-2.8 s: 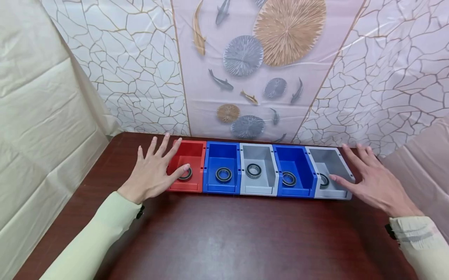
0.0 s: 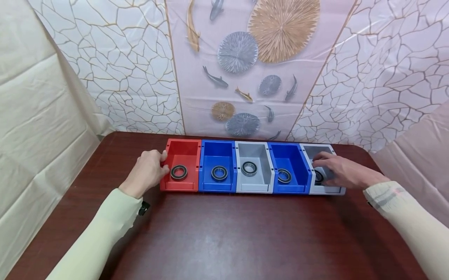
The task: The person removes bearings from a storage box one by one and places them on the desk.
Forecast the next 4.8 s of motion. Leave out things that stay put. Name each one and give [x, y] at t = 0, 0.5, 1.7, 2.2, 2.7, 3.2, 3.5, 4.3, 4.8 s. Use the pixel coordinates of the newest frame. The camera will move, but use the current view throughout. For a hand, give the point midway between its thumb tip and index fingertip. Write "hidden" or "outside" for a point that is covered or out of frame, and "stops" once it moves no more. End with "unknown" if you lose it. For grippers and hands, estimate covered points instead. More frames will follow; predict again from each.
black and silver ball bearing: [318, 177] [318, 177] [319, 175] [319, 174] [320, 173] [323, 170] [326, 169] [329, 171] [334, 176]
right hand: [318, 176] [314, 176] [313, 176] [315, 176] [315, 176] [319, 175] [321, 175] [323, 178] [330, 182]

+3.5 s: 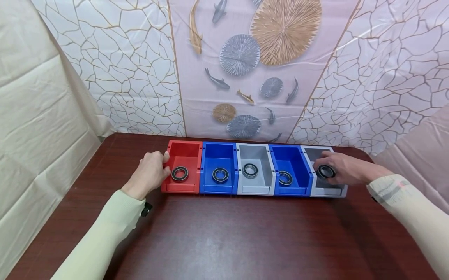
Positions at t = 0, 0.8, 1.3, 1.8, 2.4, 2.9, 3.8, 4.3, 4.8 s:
black and silver ball bearing: [327, 171] [330, 173] [336, 178] [337, 184] [338, 192] [337, 201] [335, 213] [332, 217] [332, 220]
right hand: [322, 177] [324, 180] [331, 184] [333, 190] [334, 198] [333, 206] [331, 217] [330, 221] [330, 224]

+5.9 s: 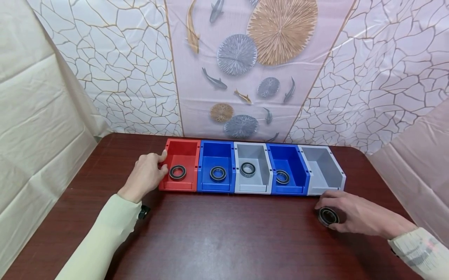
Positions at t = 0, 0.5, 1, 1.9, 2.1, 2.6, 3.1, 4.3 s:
right hand: [325, 218] [325, 209] [321, 199] [302, 181] [298, 180] [295, 178] [289, 179] [283, 181]

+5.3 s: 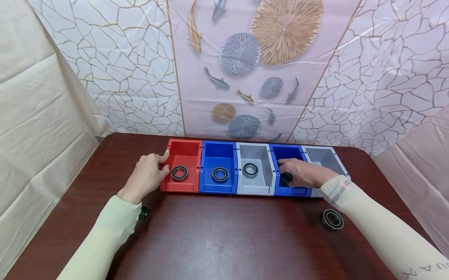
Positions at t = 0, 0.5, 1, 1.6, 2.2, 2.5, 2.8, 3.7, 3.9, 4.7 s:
black and silver ball bearing: [286, 177] [287, 177] [290, 176] [299, 173] [309, 173] [313, 178] [313, 185] [305, 207] [302, 210] [296, 217]
right hand: [285, 182] [287, 181] [288, 184] [295, 181] [305, 181] [308, 185] [308, 192] [301, 213] [298, 215] [292, 221]

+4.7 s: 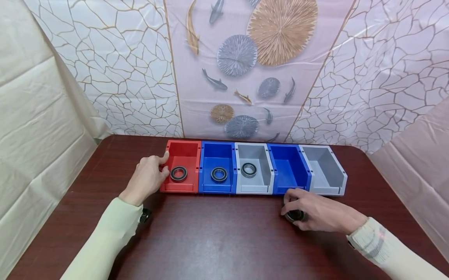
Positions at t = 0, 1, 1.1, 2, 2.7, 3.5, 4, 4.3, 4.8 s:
right hand: [291, 219] [288, 216] [287, 212] [282, 188] [268, 177] [257, 173] [251, 176] stops

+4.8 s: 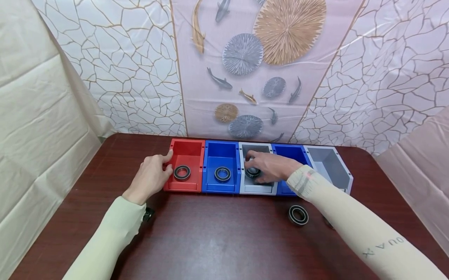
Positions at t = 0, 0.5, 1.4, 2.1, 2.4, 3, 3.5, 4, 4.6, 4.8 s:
black and silver ball bearing: [253, 171] [253, 171] [253, 171] [256, 170] [257, 170] [262, 169] [265, 173] [267, 177] [267, 190] [265, 197]
right hand: [253, 177] [253, 176] [254, 175] [256, 177] [256, 177] [261, 178] [263, 183] [266, 186] [265, 198] [264, 203]

